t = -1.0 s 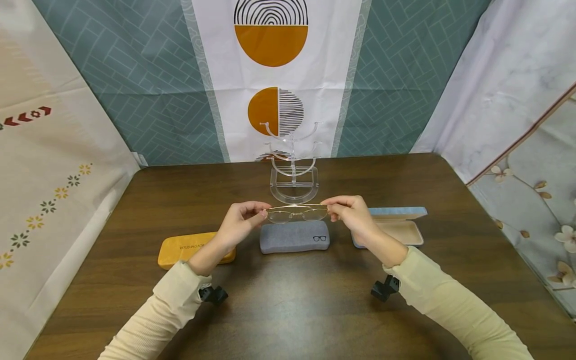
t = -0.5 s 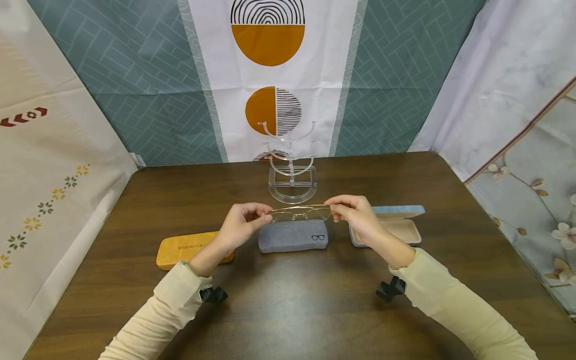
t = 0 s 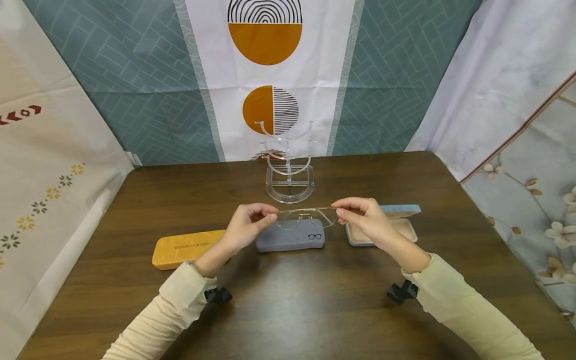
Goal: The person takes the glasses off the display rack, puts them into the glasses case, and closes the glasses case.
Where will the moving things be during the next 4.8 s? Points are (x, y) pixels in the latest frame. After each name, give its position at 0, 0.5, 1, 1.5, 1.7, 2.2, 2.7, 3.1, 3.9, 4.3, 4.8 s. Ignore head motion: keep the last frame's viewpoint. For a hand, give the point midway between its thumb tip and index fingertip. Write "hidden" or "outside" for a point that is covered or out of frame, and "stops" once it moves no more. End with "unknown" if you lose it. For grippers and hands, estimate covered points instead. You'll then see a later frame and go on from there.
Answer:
gold wire-frame glasses: (305, 215) (319, 217) (334, 217) (346, 218) (352, 218) (363, 221) (369, 221) (372, 223) (379, 223) stops
left hand: (275, 216) (288, 217) (302, 216) (316, 217) (322, 218) (333, 221) (339, 222) (344, 225) (352, 224) stops
right hand: (333, 210) (347, 210) (362, 212) (374, 214) (380, 214) (390, 216) (395, 218) (397, 219) (404, 219) stops

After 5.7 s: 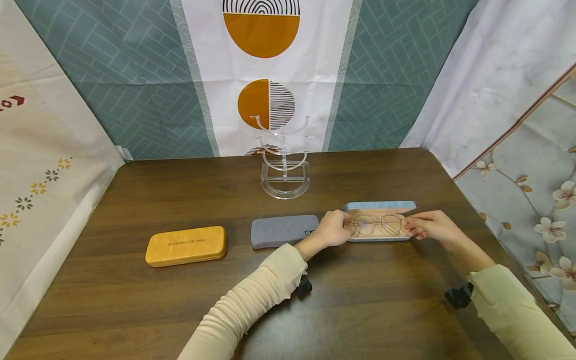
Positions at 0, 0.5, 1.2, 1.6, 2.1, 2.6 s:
left hand: (348, 229) (346, 217) (349, 200) (352, 205) (352, 211) (353, 216)
right hand: (405, 221) (410, 218) (409, 199) (404, 203) (405, 207) (406, 213)

